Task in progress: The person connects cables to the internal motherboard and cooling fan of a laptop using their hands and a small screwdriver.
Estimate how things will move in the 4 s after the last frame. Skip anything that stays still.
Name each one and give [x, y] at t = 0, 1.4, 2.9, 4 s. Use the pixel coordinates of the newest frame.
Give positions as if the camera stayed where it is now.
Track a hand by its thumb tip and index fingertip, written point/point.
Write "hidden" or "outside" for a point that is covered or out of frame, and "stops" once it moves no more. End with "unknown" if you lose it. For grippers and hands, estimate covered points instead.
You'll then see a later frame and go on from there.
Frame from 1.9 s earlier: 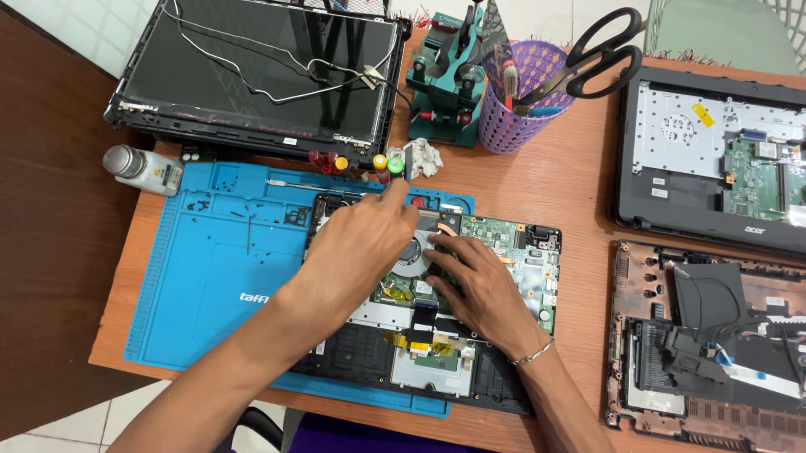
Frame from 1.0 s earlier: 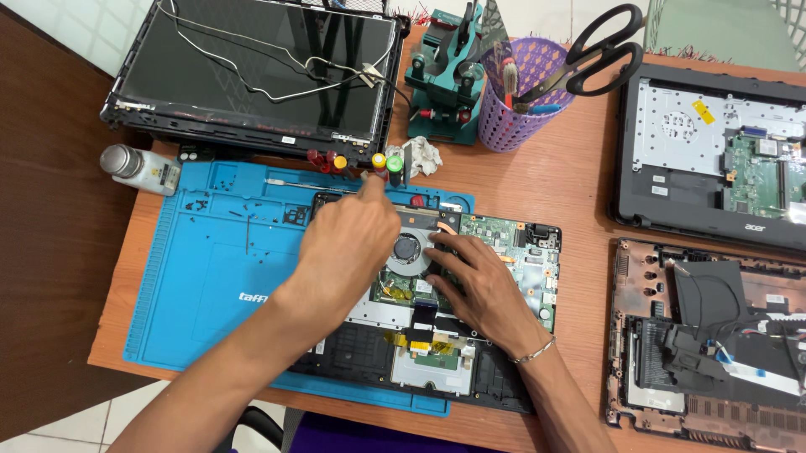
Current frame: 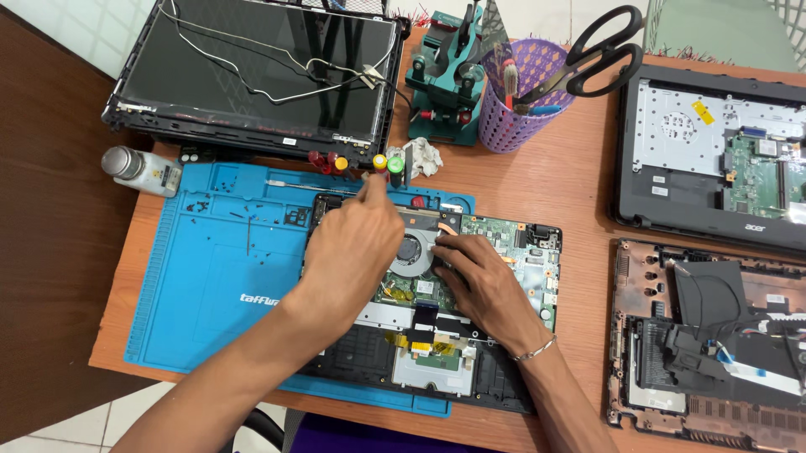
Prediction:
left hand: [365, 226]/[363, 215] [373, 230]/[373, 226] [419, 268]/[408, 258] [423, 270]/[431, 261]
right hand: [438, 273]/[434, 251] [437, 270]/[435, 251] [444, 273]/[440, 256] [453, 278]/[448, 261]

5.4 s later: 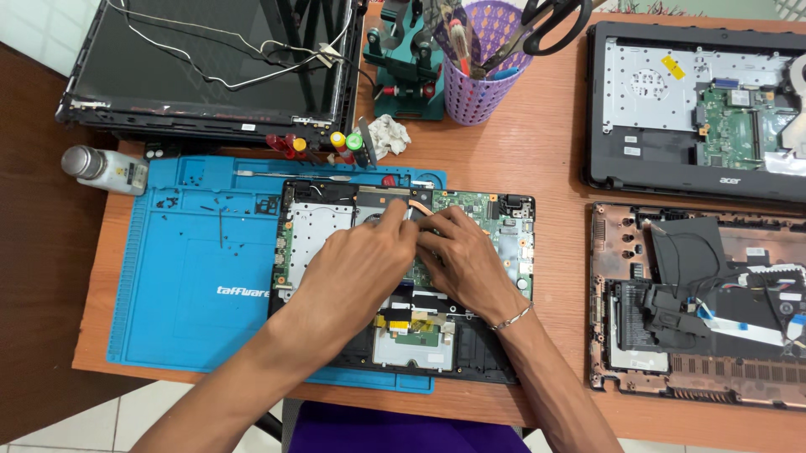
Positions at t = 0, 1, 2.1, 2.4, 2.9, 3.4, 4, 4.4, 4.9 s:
left hand: [374, 258]/[384, 239] [375, 255]/[378, 245] [375, 256]/[384, 240] [378, 254]/[380, 248] [395, 264]/[371, 248] [398, 259]/[377, 245] [382, 264]/[391, 250] [381, 262]/[380, 256] [369, 254]/[372, 245]

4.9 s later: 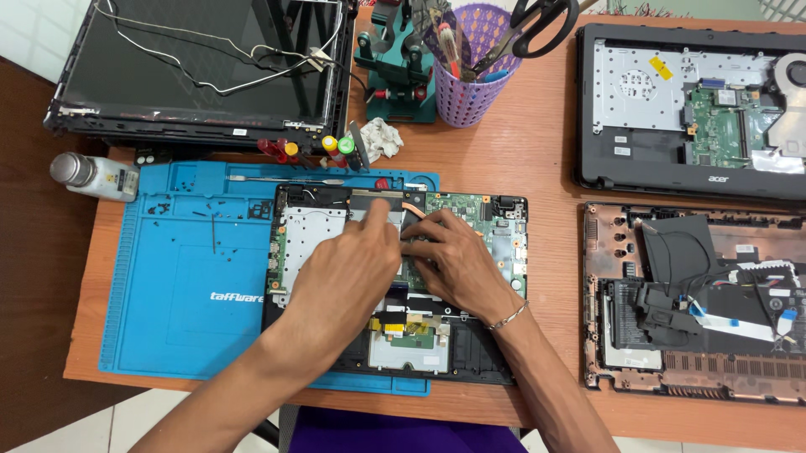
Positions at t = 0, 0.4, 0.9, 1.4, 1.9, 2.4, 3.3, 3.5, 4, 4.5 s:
small lime-green screwdriver: hidden hidden hidden hidden [373, 247] [273, 262] [245, 307] [248, 308] [253, 312] [253, 312]
left hand: [364, 255]/[367, 245] [376, 260]/[379, 250] [368, 258]/[369, 248] [359, 261]/[365, 247] [367, 253]/[361, 243] [268, 263]/[264, 264] [242, 317]/[234, 317] [246, 316]/[233, 314] [359, 325]/[355, 306] [387, 319]/[382, 289]
right hand: [419, 266]/[404, 251] [417, 264]/[410, 252] [418, 267]/[406, 254] [418, 268]/[402, 250] [416, 261]/[402, 247] [418, 266]/[395, 255] [426, 282]/[421, 252] [462, 284]/[467, 250] [419, 324]/[421, 288] [413, 326]/[409, 294]

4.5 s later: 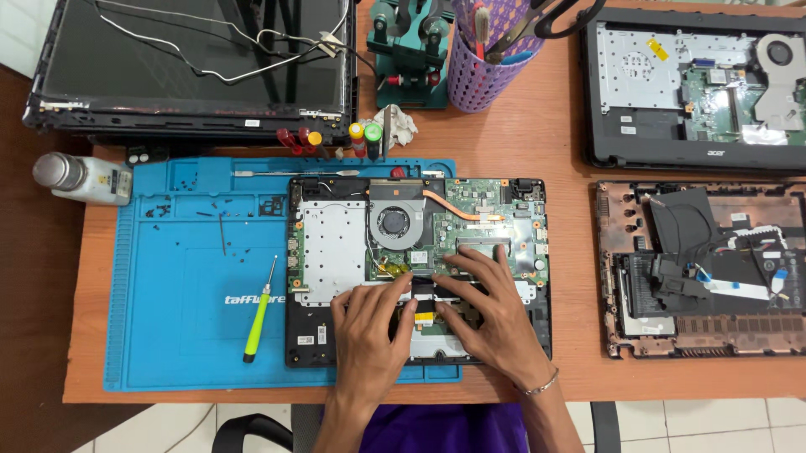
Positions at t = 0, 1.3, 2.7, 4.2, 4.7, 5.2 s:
left hand: [413, 304]/[406, 274] [417, 304]/[414, 293] [416, 299]/[409, 277] [421, 298]/[413, 276] [421, 298]/[411, 276] [422, 298]/[415, 282]
right hand: [438, 308]/[434, 276] [450, 296]/[438, 274] [446, 303]/[438, 276] stops

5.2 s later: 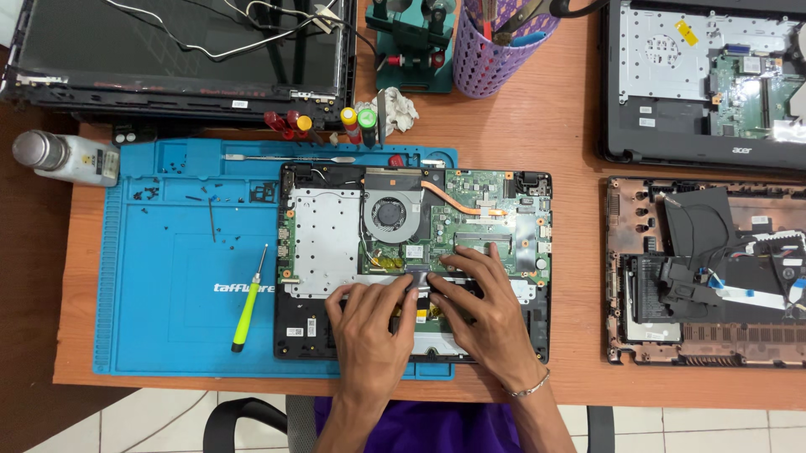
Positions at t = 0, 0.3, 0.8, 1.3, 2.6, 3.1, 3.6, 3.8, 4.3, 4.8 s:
left hand: [414, 294]/[407, 278] [414, 295]/[407, 280] [414, 296]/[406, 279] [412, 297]/[404, 279] [397, 293]/[398, 276] [401, 293]/[401, 274] [397, 284]/[394, 268] [401, 279]/[398, 265] stops
right hand: [435, 301]/[429, 277] [435, 301]/[429, 279] [435, 301]/[431, 278] [435, 303]/[430, 280] [437, 300]/[432, 278] [439, 297]/[431, 278] [438, 279]/[434, 265] stops

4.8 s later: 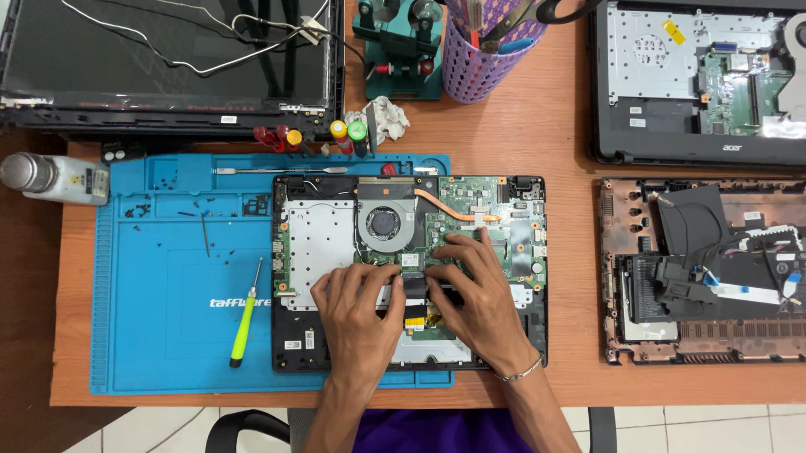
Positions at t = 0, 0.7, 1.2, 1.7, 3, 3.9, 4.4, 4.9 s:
left hand: [397, 282]/[392, 270] [397, 280]/[393, 269] [397, 281]/[393, 268] [399, 280]/[393, 269] [399, 281]/[393, 272] [400, 281]/[394, 273] [397, 281]/[391, 275] [418, 349]/[414, 314]
right hand: [430, 285]/[429, 274] [428, 283]/[428, 270] [428, 281]/[428, 270] [429, 283]/[429, 270] [431, 283]/[430, 273] [430, 280]/[430, 273] [434, 282]/[430, 273] [498, 308]/[497, 291]

